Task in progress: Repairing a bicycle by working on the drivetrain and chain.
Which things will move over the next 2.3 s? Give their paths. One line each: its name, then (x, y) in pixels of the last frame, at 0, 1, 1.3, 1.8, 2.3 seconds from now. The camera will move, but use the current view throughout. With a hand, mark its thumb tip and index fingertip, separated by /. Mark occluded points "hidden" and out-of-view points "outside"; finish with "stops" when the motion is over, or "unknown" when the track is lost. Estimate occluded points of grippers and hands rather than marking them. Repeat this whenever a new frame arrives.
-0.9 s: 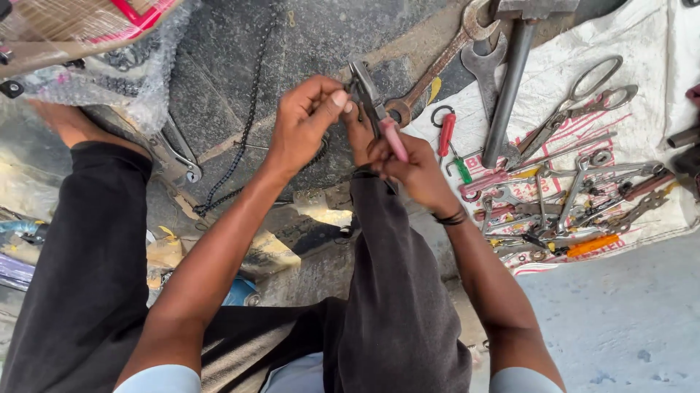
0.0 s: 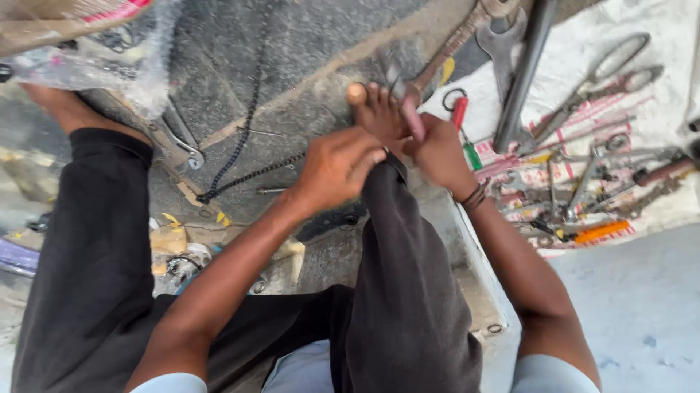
pliers with pink handles: (404, 100) (384, 43) stops
black bicycle chain: (215, 183) (204, 194) (206, 201) (243, 188) (124, 243)
left hand: (373, 145)/(367, 141) (345, 106)/(351, 100) (282, 38)/(265, 24) (227, 35)/(217, 30) outside/(4, 243)
right hand: (414, 151)/(405, 123) (353, 113)/(352, 93) (365, 98)/(362, 87) (354, 108)/(345, 103) (287, 249)/(283, 234)

